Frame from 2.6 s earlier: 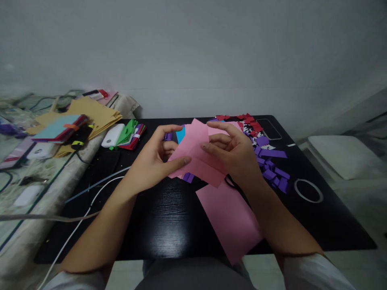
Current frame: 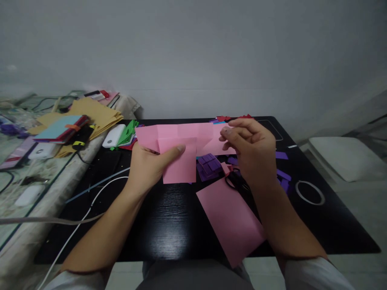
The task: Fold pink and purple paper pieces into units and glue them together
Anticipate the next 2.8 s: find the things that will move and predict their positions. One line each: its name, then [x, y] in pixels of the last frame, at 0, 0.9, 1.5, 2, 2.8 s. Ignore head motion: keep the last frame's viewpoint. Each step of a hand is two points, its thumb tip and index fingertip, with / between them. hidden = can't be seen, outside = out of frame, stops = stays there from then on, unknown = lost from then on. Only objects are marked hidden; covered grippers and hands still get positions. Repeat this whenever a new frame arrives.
pink folded T-shaped paper: [180, 150] [183, 153] [182, 154] [195, 152] [198, 151]
left hand: [185, 145]/[179, 136] [188, 149]/[183, 140] [189, 149]/[185, 141] [188, 150]/[180, 156] [185, 142]/[184, 144]
right hand: [220, 128]/[227, 125] [200, 148]/[213, 153] [198, 145]/[197, 150] [195, 151]/[197, 151] [194, 152]/[197, 153]

